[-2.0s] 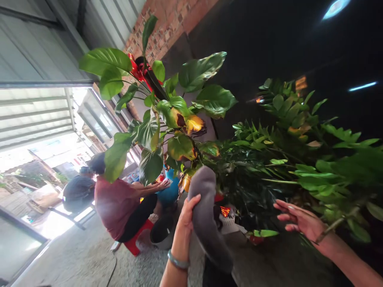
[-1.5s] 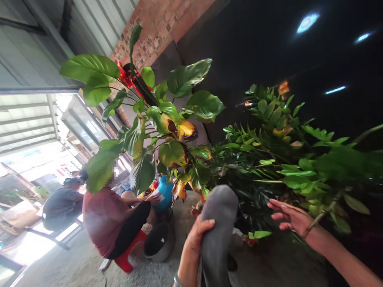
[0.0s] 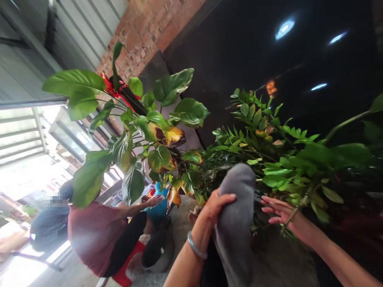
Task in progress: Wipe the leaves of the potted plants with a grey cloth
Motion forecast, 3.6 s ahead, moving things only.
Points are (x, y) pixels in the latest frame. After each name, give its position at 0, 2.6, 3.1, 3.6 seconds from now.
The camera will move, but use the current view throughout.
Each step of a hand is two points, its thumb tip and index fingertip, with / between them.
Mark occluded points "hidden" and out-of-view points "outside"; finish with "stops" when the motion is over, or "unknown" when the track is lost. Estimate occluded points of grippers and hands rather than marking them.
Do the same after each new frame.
grey cloth: (236, 222) (216, 228) (217, 234) (232, 238)
left hand: (237, 199)/(237, 193) (211, 222)/(217, 212) (213, 232)/(219, 222) (229, 235)/(233, 230)

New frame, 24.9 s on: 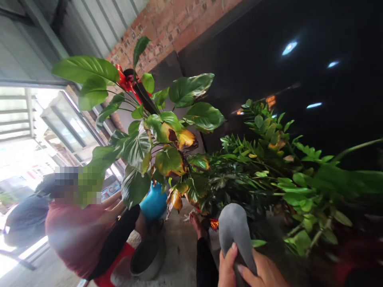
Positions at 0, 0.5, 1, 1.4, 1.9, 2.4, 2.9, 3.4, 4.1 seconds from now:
grey cloth: (236, 239) (237, 240) (240, 231) (260, 232) (258, 235) (258, 232) (261, 242) (248, 234) (232, 225)
left hand: (234, 241)/(233, 242) (236, 249)/(230, 248) (234, 243)/(227, 230) (249, 223)/(248, 216) (254, 228)/(254, 218) (254, 223)/(254, 215) (254, 242)/(253, 230) unknown
right hand: (241, 269)/(236, 253) (267, 206)/(269, 201) (259, 205)/(263, 209) (263, 205)/(265, 211) (264, 206)/(268, 211) (265, 209)/(271, 213) (265, 206)/(270, 211) (264, 207)/(267, 211) (260, 209)/(262, 215)

